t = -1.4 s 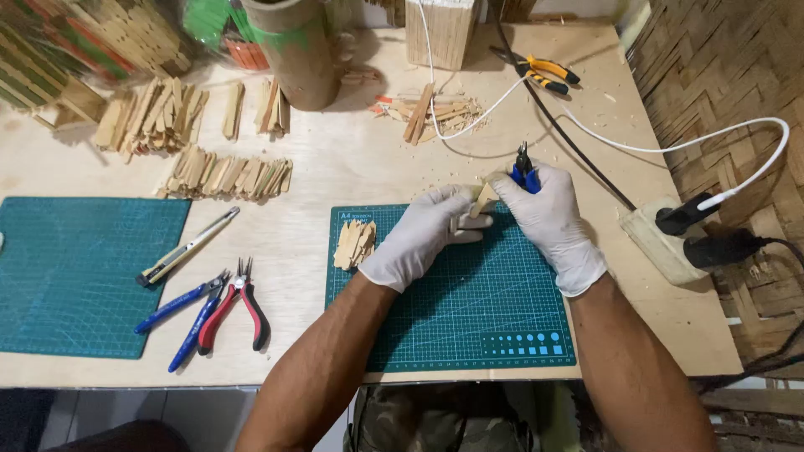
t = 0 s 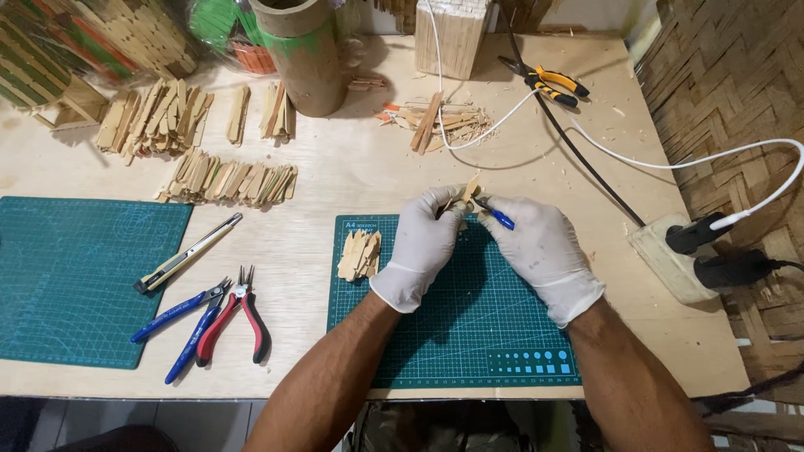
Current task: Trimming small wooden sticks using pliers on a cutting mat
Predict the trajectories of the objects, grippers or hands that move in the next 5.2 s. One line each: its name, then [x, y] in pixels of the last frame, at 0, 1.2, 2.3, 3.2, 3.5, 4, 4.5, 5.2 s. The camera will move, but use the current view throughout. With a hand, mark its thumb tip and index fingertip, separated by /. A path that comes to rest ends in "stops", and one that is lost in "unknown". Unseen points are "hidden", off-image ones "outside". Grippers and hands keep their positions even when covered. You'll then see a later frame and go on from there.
left hand: [468, 207]/[475, 191] [471, 203]/[473, 176] [473, 201]/[477, 188] [473, 200]/[475, 195] [475, 202]/[477, 196] [467, 194]/[468, 181] stops
right hand: [482, 217]/[480, 202] [482, 216]/[483, 207] [487, 217]/[493, 215] [487, 218]/[502, 218] [485, 216]/[503, 216] [474, 207]/[482, 189] [479, 209]/[484, 200] [479, 213]/[485, 214]

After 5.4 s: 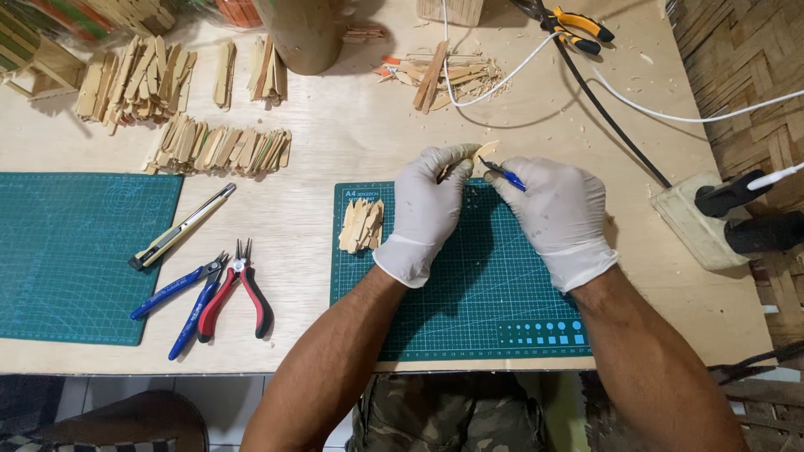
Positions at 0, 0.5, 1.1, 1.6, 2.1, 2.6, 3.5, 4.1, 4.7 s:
blue-handled flush cutters: [506, 175] [507, 175] [503, 171] [508, 171] [543, 145] [562, 140] [508, 177] stops
small flat wooden stick: [485, 151] [484, 153] [483, 152] [475, 143] [491, 153] [513, 161] [478, 144] stops
left hand: [471, 159]/[470, 142] [476, 163]/[476, 146] [471, 167]/[475, 157] [473, 158]/[471, 143] [492, 170]/[486, 155] [500, 167]/[506, 181] [491, 161]/[481, 146] [487, 163]/[483, 148] [486, 159]/[478, 140]
right hand: [489, 181]/[500, 178] [489, 185]/[512, 181] [491, 177]/[511, 175] [488, 172]/[497, 143] [485, 148]/[501, 154] [509, 138]/[522, 151] [494, 181]/[494, 163] stops

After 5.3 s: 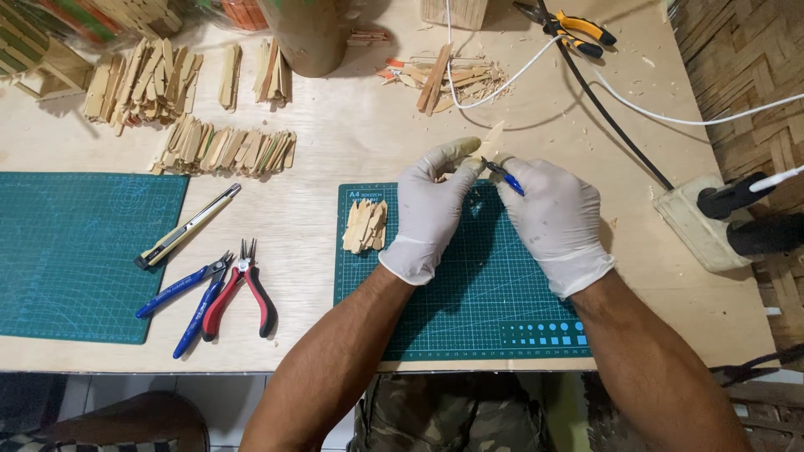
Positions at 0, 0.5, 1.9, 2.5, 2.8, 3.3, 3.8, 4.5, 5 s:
small flat wooden stick: [489, 143] [493, 142] [491, 140] [491, 150] [493, 152] [496, 156] [496, 156] [492, 155] [492, 161]
left hand: [487, 163]/[475, 138] [490, 161]/[478, 144] [484, 162]/[482, 150] [483, 170]/[482, 164] [484, 172]/[485, 163] [481, 178]/[487, 168] [481, 177]/[487, 170] [479, 172]/[484, 163] [471, 177]/[479, 172]
right hand: [495, 181]/[502, 170] [497, 182]/[509, 179] [493, 176]/[499, 160] [496, 182]/[498, 180] [500, 184]/[506, 182] [497, 188]/[514, 189] [494, 187]/[519, 193] [486, 184]/[502, 190] [500, 190]/[509, 187]

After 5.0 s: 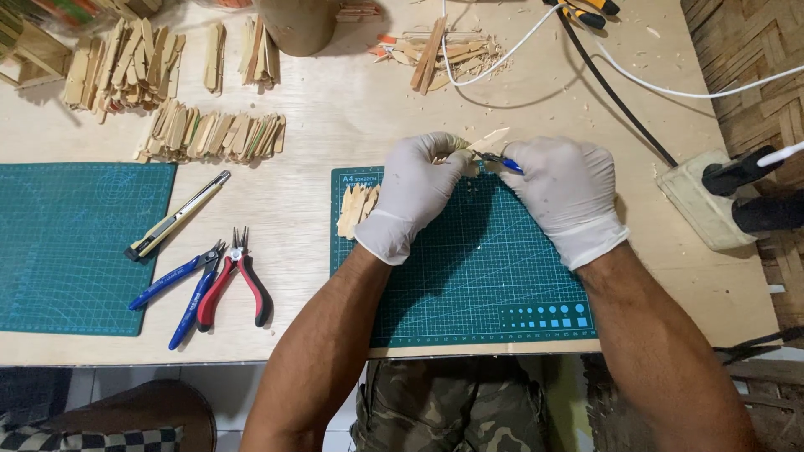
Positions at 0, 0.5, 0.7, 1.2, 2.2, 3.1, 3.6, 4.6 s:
blue-handled flush cutters: [505, 162] [508, 165] [508, 165] [506, 166] [527, 145] [526, 134] [518, 131] [542, 123]
small flat wooden stick: [489, 141] [491, 142] [492, 144] [494, 144] [482, 117] [430, 116] [346, 208] [335, 217]
left hand: [467, 158]/[475, 152] [470, 160]/[478, 153] [472, 160]/[480, 154] [472, 160]/[480, 154] [477, 141]/[480, 136] [423, 148]/[412, 125] [350, 232]/[350, 233] [494, 161]/[494, 151]
right hand: [497, 171]/[506, 167] [464, 177]/[510, 176] [464, 178]/[506, 176] [492, 164]/[520, 174] [496, 142]/[500, 139] [495, 143]/[497, 128] [502, 136]/[502, 127] [497, 133]/[507, 119]

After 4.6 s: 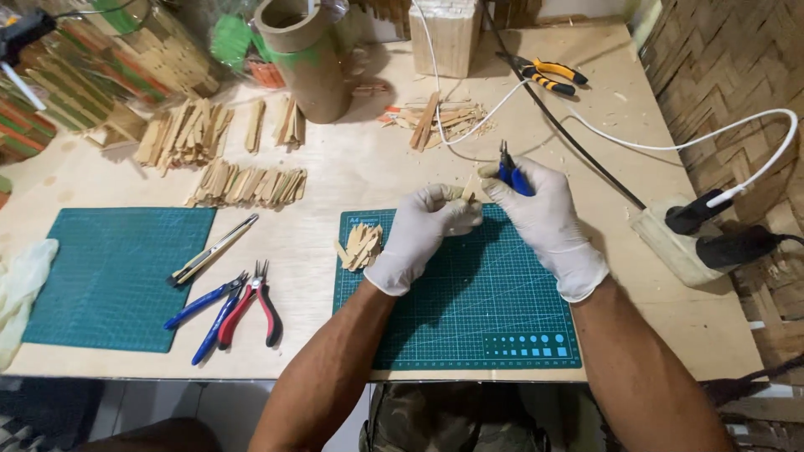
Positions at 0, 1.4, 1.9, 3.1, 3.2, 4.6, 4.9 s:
small flat wooden stick: [472, 183] [272, 162] hidden hidden hidden hidden hidden
bunch of small wooden sticks: [209, 182] hidden hidden [212, 174] [205, 166] [427, 187] [459, 205]
left hand: [473, 205]/[474, 196] [265, 171]/[263, 170] [240, 166]/[243, 166] [212, 177]/[211, 175] [200, 176]/[210, 169] [433, 180]/[434, 167] [466, 201]/[468, 197]
right hand: [474, 181]/[482, 170] [495, 170]/[501, 161] [498, 168]/[505, 156] [496, 167]/[504, 166] [496, 166]/[505, 168] [497, 171]/[502, 168] [484, 182]/[489, 190]

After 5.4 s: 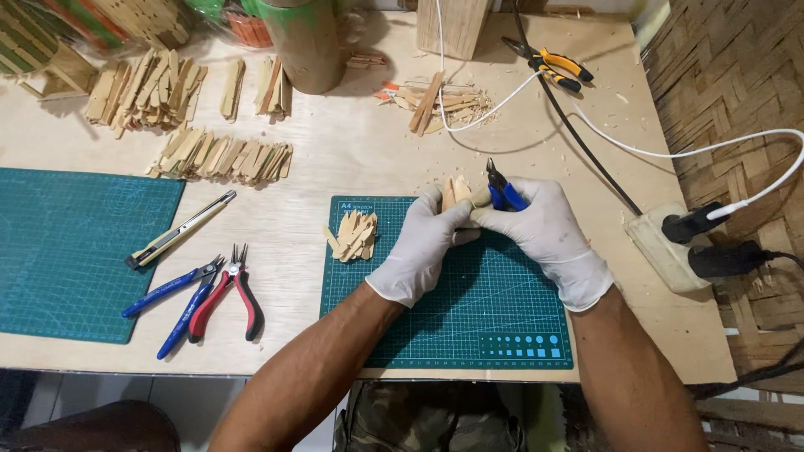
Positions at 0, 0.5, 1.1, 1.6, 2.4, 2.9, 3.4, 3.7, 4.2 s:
blue-handled flush cutters: [501, 190] [527, 175] [550, 165] [498, 199] [521, 182] [528, 179] [543, 163] [535, 169] [524, 174]
bunch of small wooden sticks: [457, 195] [456, 212] [447, 190] [436, 180] [426, 182] [453, 203] [451, 202] [453, 202] [440, 198]
small flat wooden stick: hidden [494, 191] [515, 181] [464, 210] [480, 200] [488, 196] [490, 187] [492, 195] [478, 185]
left hand: [474, 200]/[469, 188] [474, 178]/[481, 190] [466, 178]/[469, 182] [447, 163]/[450, 174] [457, 171]/[452, 174] [489, 217]/[485, 205] [489, 209]/[494, 205] [492, 200]/[479, 216] [488, 204]/[481, 196]
right hand: [464, 217]/[473, 201] [484, 196]/[495, 185] [500, 188]/[514, 171] [488, 209]/[491, 198] [491, 185]/[486, 177] [489, 183]/[491, 174] [498, 167]/[507, 162] [494, 177]/[501, 173] [479, 179]/[487, 179]

